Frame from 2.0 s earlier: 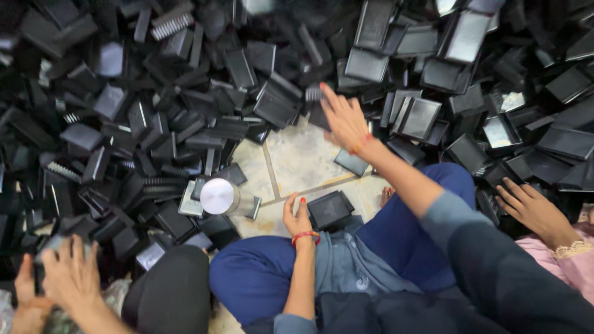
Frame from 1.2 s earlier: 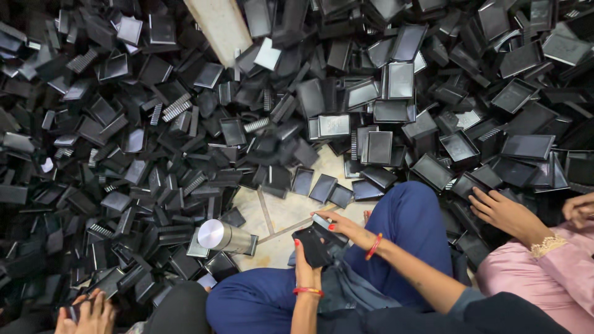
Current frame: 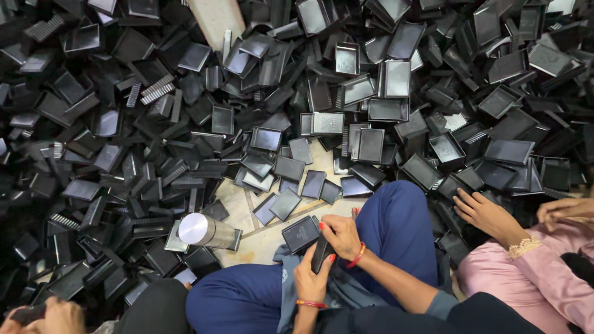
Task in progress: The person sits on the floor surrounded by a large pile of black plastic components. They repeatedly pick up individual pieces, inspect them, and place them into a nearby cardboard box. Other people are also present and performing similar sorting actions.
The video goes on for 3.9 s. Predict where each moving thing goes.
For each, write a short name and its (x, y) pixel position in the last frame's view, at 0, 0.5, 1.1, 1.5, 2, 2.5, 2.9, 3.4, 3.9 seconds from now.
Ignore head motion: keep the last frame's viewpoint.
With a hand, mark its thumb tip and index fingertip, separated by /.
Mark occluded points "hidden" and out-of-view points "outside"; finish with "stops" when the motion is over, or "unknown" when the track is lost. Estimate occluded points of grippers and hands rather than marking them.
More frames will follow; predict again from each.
black ribbed plastic case: (322, 252) (305, 251) (301, 260) stops
left hand: (331, 257)/(320, 242) (303, 245)/(297, 239) (274, 241)/(286, 237) (274, 244)/(288, 241) (270, 248)/(285, 243) (268, 249)/(283, 248) stops
right hand: (322, 225)/(330, 230) (311, 238)/(324, 239) (306, 268)/(320, 260) (306, 270)/(319, 262) (306, 270)/(318, 262) (304, 272)/(317, 263) (307, 276)/(314, 266) (307, 270)/(313, 261) (307, 269)/(311, 259)

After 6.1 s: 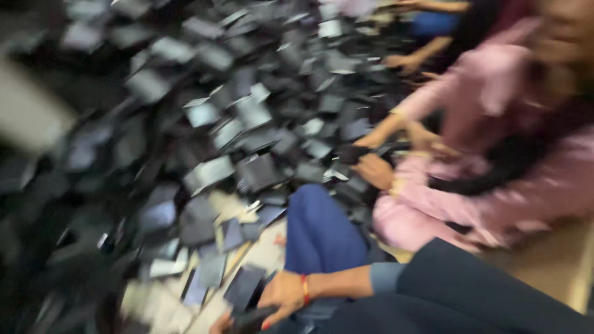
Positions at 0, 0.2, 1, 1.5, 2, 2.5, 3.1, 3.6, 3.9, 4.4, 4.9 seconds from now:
black ribbed plastic case: (251, 318) (255, 319) (251, 315) (252, 314) (251, 313) (253, 312) (253, 312) (253, 311) (254, 311) (263, 247) (246, 286)
black embossed plastic case: (243, 286) (243, 286) (243, 286) (243, 286) (243, 286) (243, 286) (243, 286) (243, 286) (243, 286) (243, 286) (258, 294)
left hand: (212, 332)/(224, 312) outside/(232, 315) (248, 306)/(245, 307) (240, 310)/(243, 307) (235, 313)/(240, 307) (235, 312)/(246, 314) (236, 311)/(246, 314) (235, 310)/(245, 315) (237, 310)/(247, 316) (222, 327)/(222, 316) (246, 293)/(224, 297)
right hand: (268, 327)/(268, 311) (269, 325)/(271, 306) (267, 314)/(263, 300) (266, 314)/(258, 301) (264, 312)/(257, 300) (264, 311)/(260, 301) (263, 310)/(259, 302) (262, 309)/(259, 302) (263, 309)/(260, 302) (268, 250)/(267, 245) (252, 287)/(248, 271)

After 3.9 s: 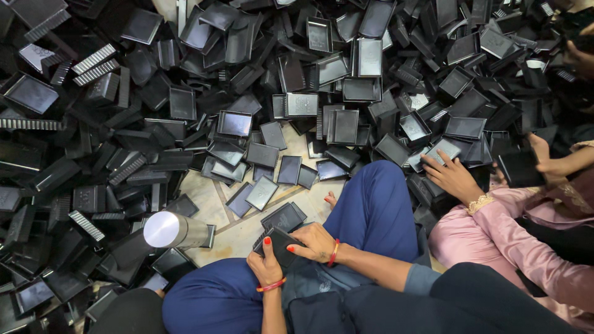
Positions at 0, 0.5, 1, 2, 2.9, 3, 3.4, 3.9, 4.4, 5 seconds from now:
black ribbed plastic case: (281, 247) (312, 198) (282, 222) (292, 232) (360, 231) (427, 242) outside hidden hidden hidden
black embossed plastic case: (281, 218) (281, 218) (290, 234) (300, 239) (360, 267) (427, 292) outside hidden hidden hidden
left hand: (268, 238)/(272, 246) (251, 244)/(253, 235) (279, 227)/(259, 220) (306, 254)/(264, 220) (348, 289)/(316, 231) (355, 290)/(317, 231) (279, 204)/(273, 191) (287, 215)/(281, 201) (264, 224)/(259, 213) (261, 153)/(269, 136)
right hand: (290, 250)/(289, 242) (316, 202)/(316, 197) (288, 226)/(289, 211) (304, 245)/(288, 222) (370, 289)/(365, 205) (429, 324)/(444, 221) outside (449, 311)/(422, 256) (297, 178)/(277, 159) (291, 187)/(276, 162)

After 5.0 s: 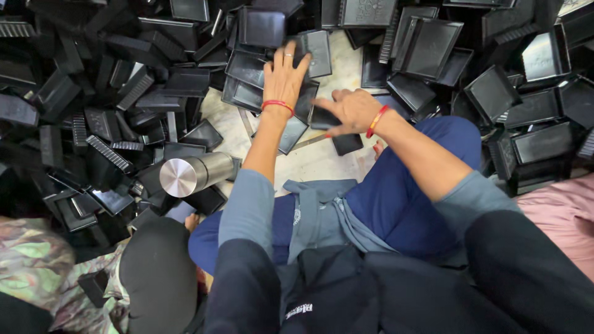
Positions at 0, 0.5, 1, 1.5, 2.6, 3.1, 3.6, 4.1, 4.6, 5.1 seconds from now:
black case with ridged edge: (325, 116) (343, 110) (353, 139) (338, 162) (330, 189) (277, 190) (310, 209) (304, 207) (295, 205) (303, 220)
black ribbed plastic case: hidden hidden hidden hidden (287, 118) (287, 118) (287, 118) (287, 118) (293, 141) (344, 152)
black plastic tray: hidden hidden hidden hidden hidden (333, 113) (342, 147) (317, 131) (305, 117) (305, 117)
left hand: (295, 75)/(307, 52) (307, 96)/(285, 73) (308, 118)/(297, 100) (313, 136)/(312, 119) (329, 184)/(319, 164) (249, 164)/(266, 159) (303, 166)/(313, 155) (293, 169)/(296, 150) (287, 162)/(297, 152) (305, 167)/(317, 170)
right hand: (328, 134)/(313, 98) (339, 96)/(337, 81) (343, 113)/(334, 102) (328, 141)/(325, 122) (324, 159)/(328, 160) (326, 144)/(324, 127) (333, 138)/(334, 114) (308, 137)/(307, 110) (291, 160)/(284, 125) (350, 153)/(339, 128)

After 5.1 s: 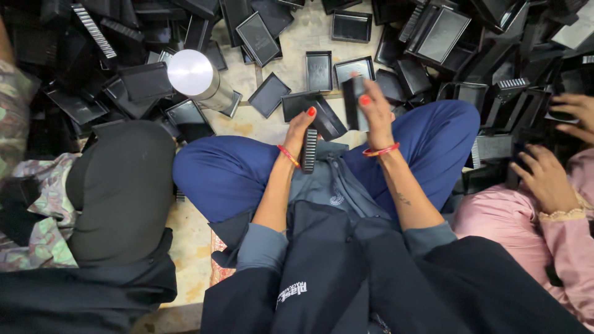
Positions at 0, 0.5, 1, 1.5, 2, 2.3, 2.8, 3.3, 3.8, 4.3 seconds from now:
black case with ridged edge: (309, 150) (318, 152) (315, 147) (319, 142) (320, 137) (340, 123) (339, 128) stops
black ribbed plastic case: (355, 102) (334, 123) (332, 118) (320, 124) (317, 122) (338, 139) (335, 147) stops
black plastic tray: (318, 71) (318, 71) (318, 71) (318, 71) (318, 71) (318, 71) (318, 71) (298, 72) (311, 91) (317, 94)
black plastic lid: (301, 104) (301, 104) (301, 104) (301, 104) (301, 104) (310, 105) (314, 94) (290, 82) (293, 93) hidden
left hand: (313, 110)/(319, 119) (331, 120)/(330, 116) (313, 109)/(318, 105) (318, 119)/(312, 104) (278, 102)/(294, 104) (299, 114)/(300, 88) (316, 110)/(296, 73) (287, 88)/(278, 78) (277, 78)/(298, 75) (310, 92)/(319, 87)
right hand: (368, 97)/(360, 76) (335, 118)/(330, 95) (333, 116)/(337, 101) (311, 153)/(321, 129) (324, 151)/(341, 126) (341, 140)/(355, 116) (320, 112)/(311, 68) (298, 91)/(299, 48) (305, 96)/(313, 70) (316, 96)/(319, 77)

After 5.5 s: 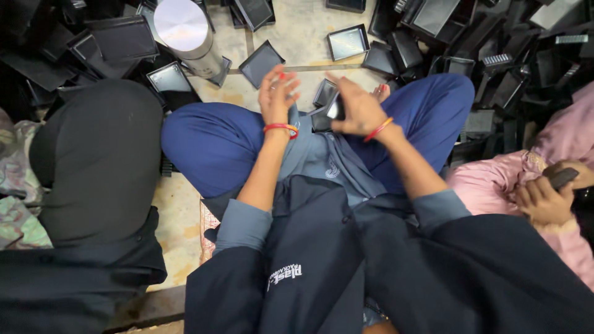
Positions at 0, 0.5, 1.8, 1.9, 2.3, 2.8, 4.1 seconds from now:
glossy black plastic tray: (348, 43) (342, 43) (316, 67) (314, 62) (299, 57) (302, 64) (362, 56)
left hand: (284, 78)/(281, 66) (293, 79)/(281, 60) (309, 38)/(317, 42) (301, 33)/(320, 33) (275, 22)/(292, 18) (253, 38)/(290, 32) (263, 63)/(268, 49)
right hand: (333, 123)/(330, 72) (352, 61)/(334, 20) (315, 67)/(319, 46) (316, 58)/(323, 39) (295, 65)/(298, 30) (299, 49)/(295, 32) (363, 51)/(370, 44)

